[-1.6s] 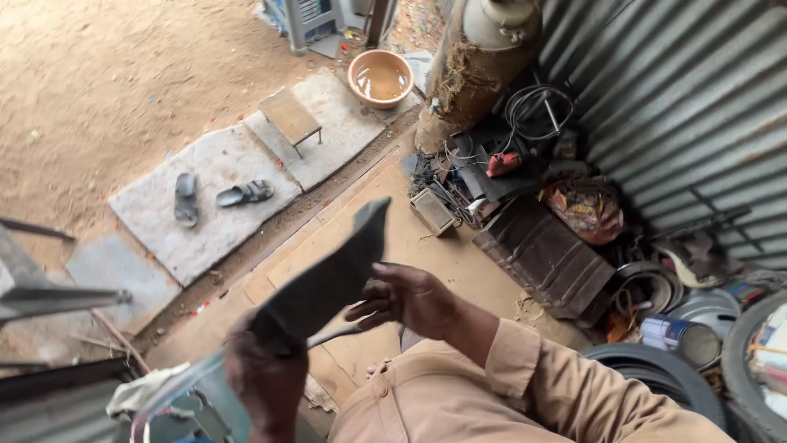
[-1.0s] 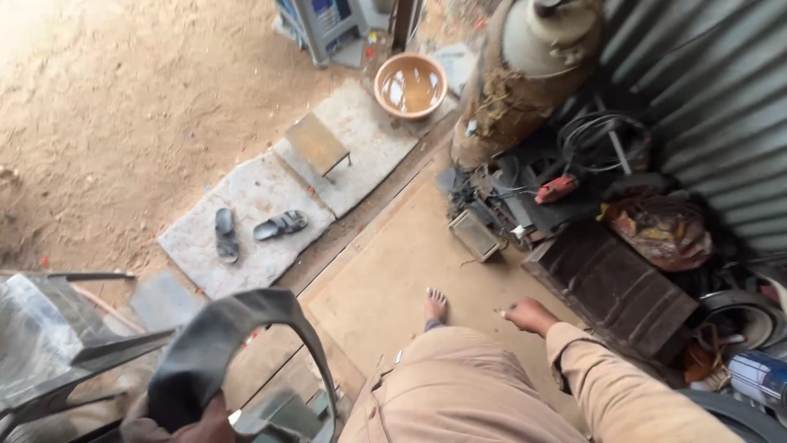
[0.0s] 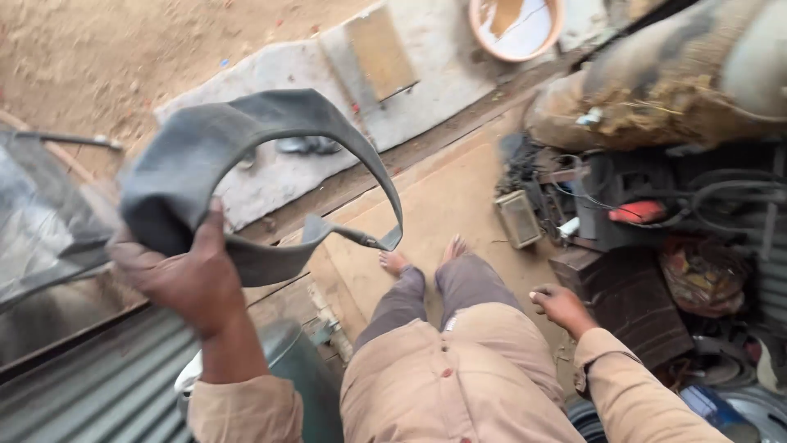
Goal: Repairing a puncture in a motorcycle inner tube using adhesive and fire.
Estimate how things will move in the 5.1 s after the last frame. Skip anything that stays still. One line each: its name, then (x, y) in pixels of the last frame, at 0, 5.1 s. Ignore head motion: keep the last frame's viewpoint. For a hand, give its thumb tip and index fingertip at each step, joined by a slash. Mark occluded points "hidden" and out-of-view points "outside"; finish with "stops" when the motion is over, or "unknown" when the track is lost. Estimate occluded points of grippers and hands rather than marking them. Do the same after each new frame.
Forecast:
black rubber inner tube: (234, 135) (371, 174)
left hand: (223, 215)/(150, 229) (350, 215)/(353, 228)
right hand: (531, 299)/(534, 299) (579, 178)/(575, 174)

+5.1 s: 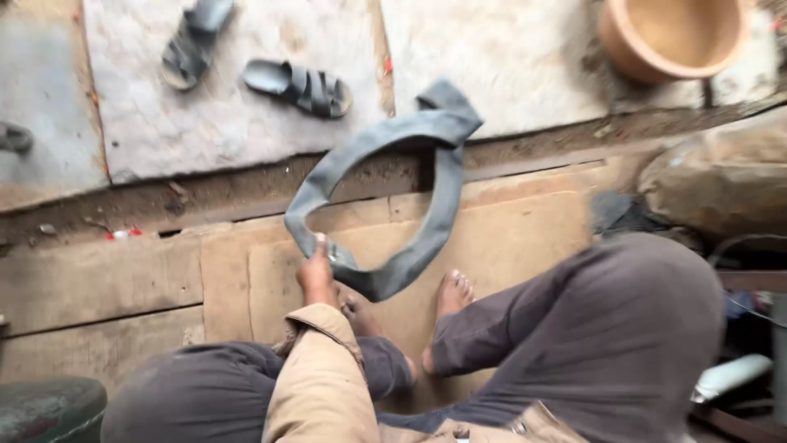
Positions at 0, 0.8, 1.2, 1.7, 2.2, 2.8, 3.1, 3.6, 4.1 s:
black rubber inner tube: (381, 185) (380, 240) (358, 232) (374, 230) (368, 236) (379, 235) (374, 228) (377, 260) (386, 288)
left hand: (326, 234)/(324, 257) (320, 249)/(333, 245) (302, 249)/(307, 260) (290, 221)/(304, 222) (328, 216)/(342, 228) (326, 232)/(339, 241) (317, 234)/(333, 238) (326, 257)/(358, 247) (374, 365)/(389, 311)
right hand: (772, 308)/(762, 297) (378, 334)/(380, 279) (390, 337)/(373, 320) (399, 321)/(364, 290) (410, 324)/(401, 290) (401, 320)/(376, 284) (396, 318)/(368, 286) (404, 314)/(394, 291) (447, 336)/(452, 314)

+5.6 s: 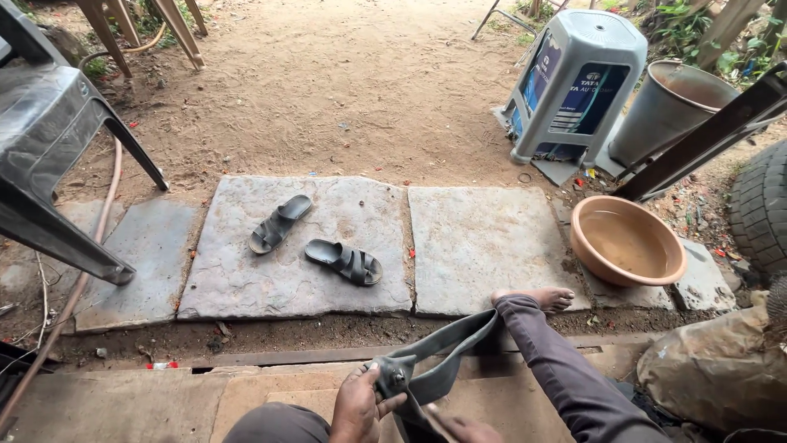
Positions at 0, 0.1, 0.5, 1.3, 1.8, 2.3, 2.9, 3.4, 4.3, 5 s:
black rubber inner tube: (421, 363) (423, 374) (428, 372) (432, 366) (435, 366) (432, 369) (430, 377) (424, 367) (428, 390) (427, 388)
red and silver adhesive tube: hidden hidden hidden hidden hidden hidden hidden outside (416, 370) (416, 368)
left hand: (373, 366)/(386, 366) (377, 370)/(390, 369) (382, 364)/(393, 367) (391, 358)/(398, 367) (396, 363)/(399, 372) (389, 370)/(385, 367) (393, 385)/(402, 372) (392, 356)/(400, 356) (385, 372)/(398, 376) (387, 369)/(401, 377)

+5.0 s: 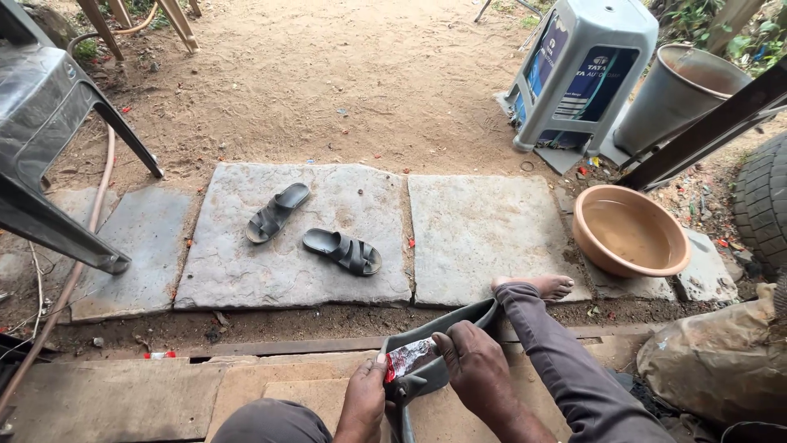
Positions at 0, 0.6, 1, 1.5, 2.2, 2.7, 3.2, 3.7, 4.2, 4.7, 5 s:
red and silver adhesive tube: (409, 356) (408, 355) (400, 357) (402, 360) (431, 360) (463, 328) (447, 324) (441, 326) stops
left hand: (380, 356)/(394, 365) (380, 359)/(394, 365) (372, 360)/(384, 365) (373, 363)/(386, 368) (398, 351)/(409, 363) (404, 357)/(410, 356) (401, 358)/(407, 345) stops
right hand: (437, 337)/(452, 346) (438, 341)/(443, 340) (441, 346)/(438, 337) (435, 350)/(432, 334) (454, 324)/(446, 353) (466, 335)/(465, 335) (445, 329)/(448, 326) (438, 334)/(439, 327) stops

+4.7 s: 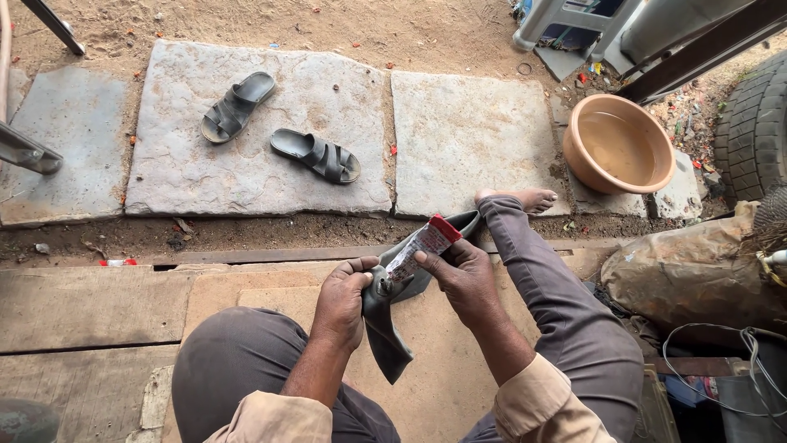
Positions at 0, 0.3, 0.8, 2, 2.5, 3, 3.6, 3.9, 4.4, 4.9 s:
red and silver adhesive tube: (421, 251) (419, 253) (424, 256) (435, 253) (415, 247) (422, 249) (419, 250) (419, 248) (426, 245) (396, 254)
left hand: (368, 277)/(375, 261) (369, 277)/(376, 262) (367, 274)/(372, 259) (367, 275)/(374, 260) (385, 276)/(392, 262) stops
right hand: (420, 256)/(421, 246) (419, 259)/(419, 250) (423, 265)/(425, 254) (437, 263)/(439, 265) (417, 251)/(418, 247) (422, 251)/(423, 247) (417, 252)/(418, 246) (417, 251)/(418, 244) (424, 247)/(426, 241) (394, 264)/(395, 246)

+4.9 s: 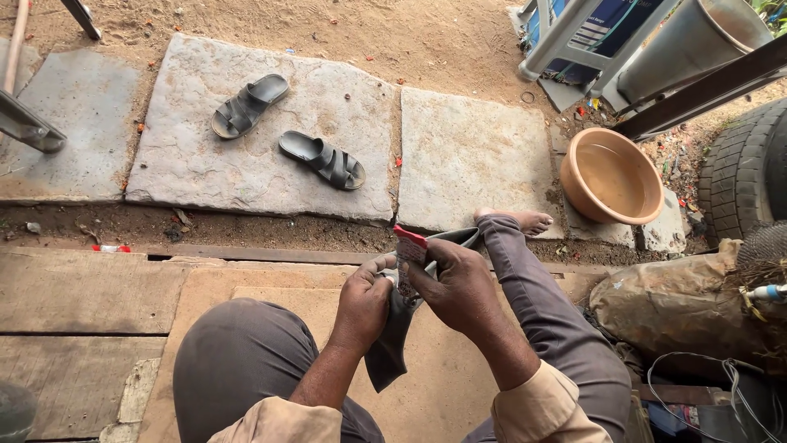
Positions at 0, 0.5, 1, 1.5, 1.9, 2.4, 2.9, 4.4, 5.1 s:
black rubber inner tube: (393, 320) (393, 322) (394, 310) (399, 306) (401, 305) (400, 305) (400, 304) (402, 296) (407, 270)
red and silver adhesive tube: (409, 258) (405, 263) (427, 255) (445, 265) (441, 276) (454, 273) (459, 269) (473, 261) (413, 306)
left hand: (387, 280)/(399, 262) (385, 281)/(399, 265) (380, 278)/(389, 265) (381, 275)/(386, 264) (385, 274)/(391, 264) (382, 275)/(388, 264) (383, 275)/(388, 264) (387, 291)/(401, 280) (398, 285)/(406, 287)
right hand: (407, 268)/(409, 251) (402, 274)/(404, 256) (421, 265)/(424, 251) (442, 275)/(447, 261) (440, 285)/(443, 276) (453, 282)/(456, 276) (456, 279)/(458, 274) (487, 256)/(492, 275) (449, 270)/(429, 262)

